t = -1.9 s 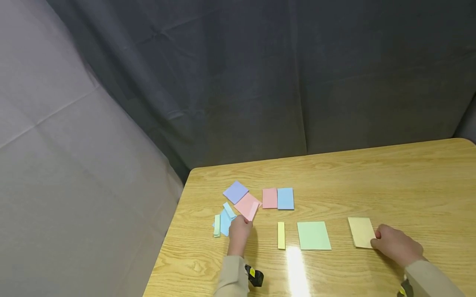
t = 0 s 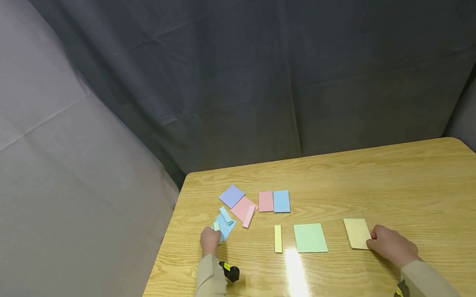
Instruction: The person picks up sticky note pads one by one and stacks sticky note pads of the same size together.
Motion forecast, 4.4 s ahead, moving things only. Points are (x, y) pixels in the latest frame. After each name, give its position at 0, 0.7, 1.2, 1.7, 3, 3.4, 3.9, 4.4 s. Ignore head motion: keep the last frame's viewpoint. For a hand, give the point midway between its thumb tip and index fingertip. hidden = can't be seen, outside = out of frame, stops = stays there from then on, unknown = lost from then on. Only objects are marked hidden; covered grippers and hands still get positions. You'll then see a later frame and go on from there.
narrow green sticky note pad: (216, 229) (223, 234) (234, 236) (243, 231) (273, 227) (278, 233) (280, 237) (278, 237)
left hand: (224, 232) (225, 235) (237, 236) (248, 230) (277, 224) (281, 230) (283, 233) (280, 234)

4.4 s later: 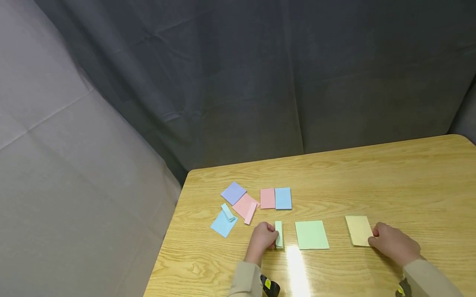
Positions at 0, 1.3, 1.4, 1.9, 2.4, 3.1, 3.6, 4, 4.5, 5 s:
narrow light blue sticky note pad: (228, 213) hidden hidden (226, 210) (231, 215) (232, 218) (232, 221) (230, 223) (232, 222) (237, 215)
left hand: (282, 231) (242, 208) (238, 208) (235, 213) (241, 220) (239, 220) (237, 220) (234, 223) (236, 222) (241, 217)

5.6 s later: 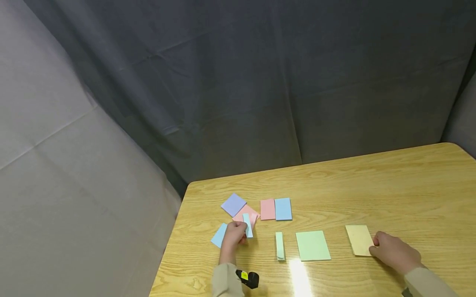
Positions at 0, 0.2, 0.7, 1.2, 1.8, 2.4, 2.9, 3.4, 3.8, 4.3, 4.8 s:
narrow light blue sticky note pad: (248, 225) (252, 226) (254, 228) (262, 229) (276, 235) (280, 242) stops
left hand: (252, 225) (256, 224) (259, 225) (265, 227) (279, 234) (284, 239) (284, 240) (282, 239) (267, 230) (251, 227) (230, 230)

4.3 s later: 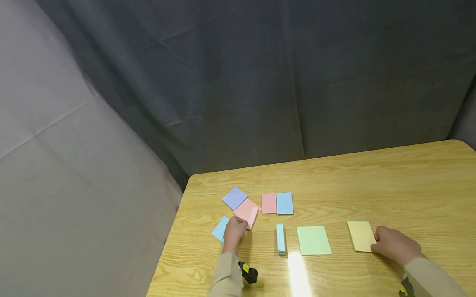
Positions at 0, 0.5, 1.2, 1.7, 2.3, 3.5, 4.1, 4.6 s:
square blue sticky note pad: (222, 229) (227, 226) (227, 231) (227, 234) (228, 238) (235, 234) (243, 230) (253, 226)
left hand: (251, 221) (231, 224) (230, 231) (231, 232) (230, 235) (229, 233) (240, 225) (249, 220)

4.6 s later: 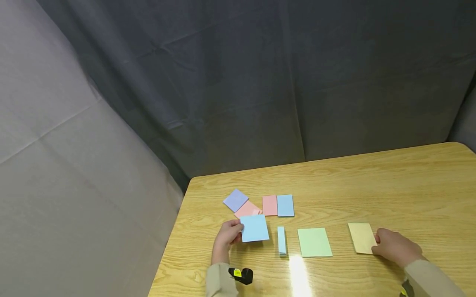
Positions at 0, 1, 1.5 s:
square blue sticky note pad: (254, 229) (288, 230) hidden
left hand: (250, 222) (282, 223) unknown

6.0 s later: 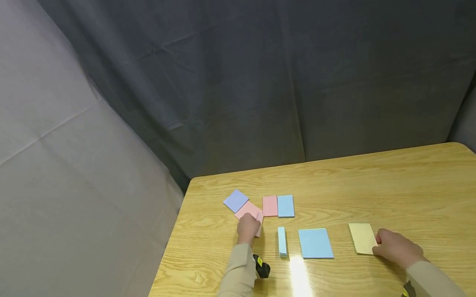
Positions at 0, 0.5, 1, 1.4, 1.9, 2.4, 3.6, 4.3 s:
narrow pink sticky note pad: (260, 225) (260, 226) (263, 220) (265, 220) (269, 225) (274, 230) (282, 238) (282, 239)
left hand: (263, 222) (263, 224) (268, 218) (270, 217) (274, 221) (279, 226) (286, 235) (282, 231)

